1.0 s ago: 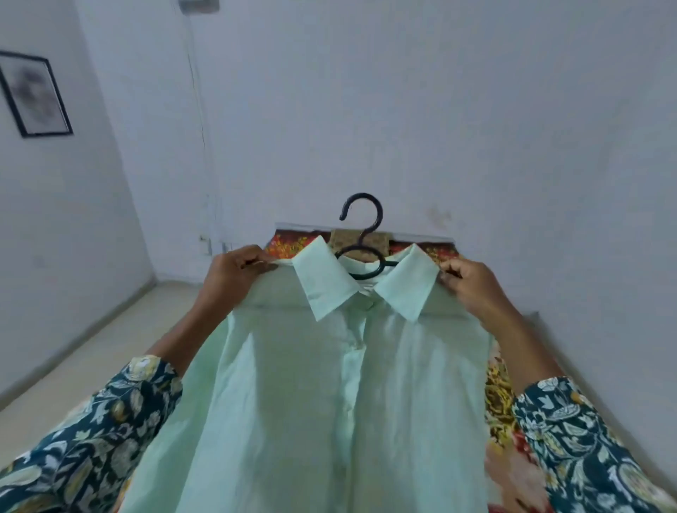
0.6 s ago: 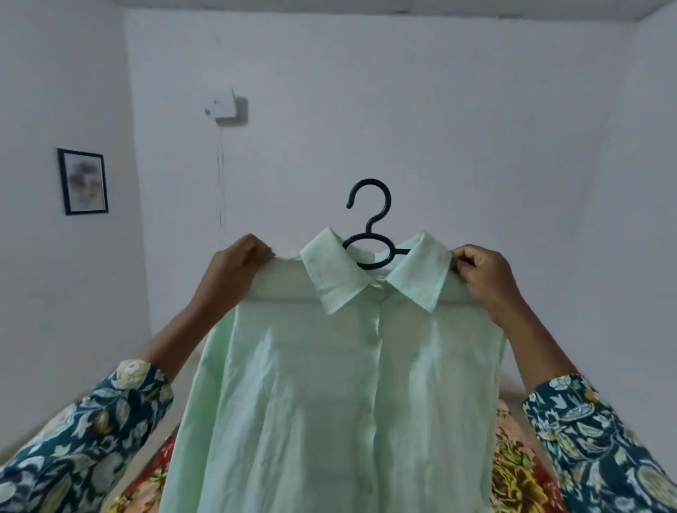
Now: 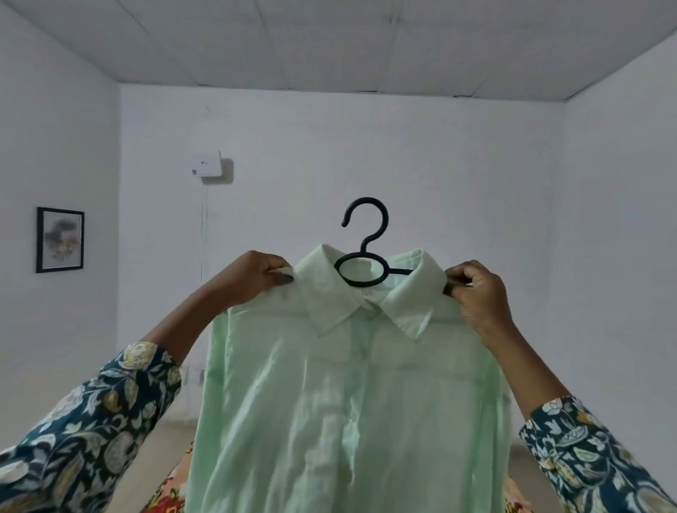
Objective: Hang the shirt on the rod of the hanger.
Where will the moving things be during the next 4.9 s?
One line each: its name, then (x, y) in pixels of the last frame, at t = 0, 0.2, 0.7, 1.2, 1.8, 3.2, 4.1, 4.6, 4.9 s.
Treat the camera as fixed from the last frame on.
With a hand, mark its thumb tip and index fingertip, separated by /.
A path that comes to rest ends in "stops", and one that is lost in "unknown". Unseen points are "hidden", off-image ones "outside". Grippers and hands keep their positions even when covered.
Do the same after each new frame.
mint green shirt on black hanger: (354, 383) (334, 382) (362, 377) (378, 379) (397, 393) outside hidden hidden hidden
left hand: (291, 278)/(295, 281) (271, 278)/(277, 281) (297, 270)/(305, 269) (327, 265)/(320, 242) (337, 264)/(334, 277) (520, 333)/(521, 330) unknown
right hand: (438, 285)/(440, 281) (420, 291)/(411, 273) (417, 282)/(421, 275) (425, 274)/(429, 273) (445, 280)/(450, 289) outside unknown

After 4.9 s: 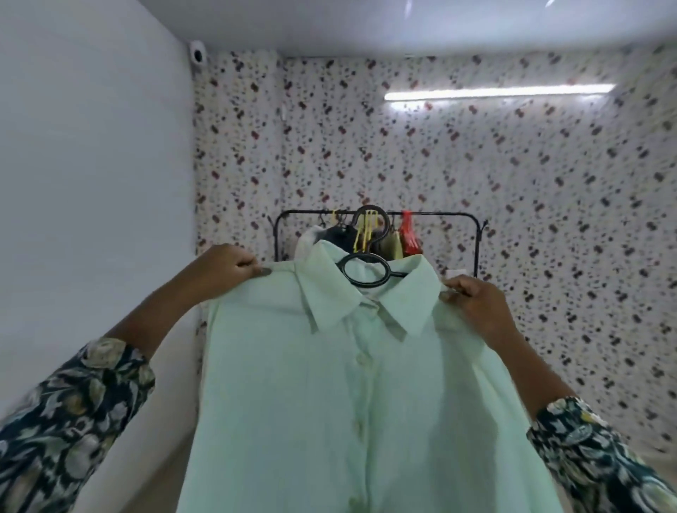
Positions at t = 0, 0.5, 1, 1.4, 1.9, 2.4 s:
mint green shirt on black hanger: (360, 386) (402, 307) (426, 282) (433, 270) (430, 255) (436, 262)
left hand: (270, 269)/(250, 281) (358, 250)/(351, 256) (407, 237)/(402, 241) (421, 231)/(421, 234) (421, 219)/(424, 223) (432, 231)/(428, 229)
right hand: (443, 292)/(439, 287) (460, 262)/(456, 259) (478, 254)/(475, 251) (468, 244)/(467, 242) (451, 247)/(448, 246) (457, 243)/(456, 242)

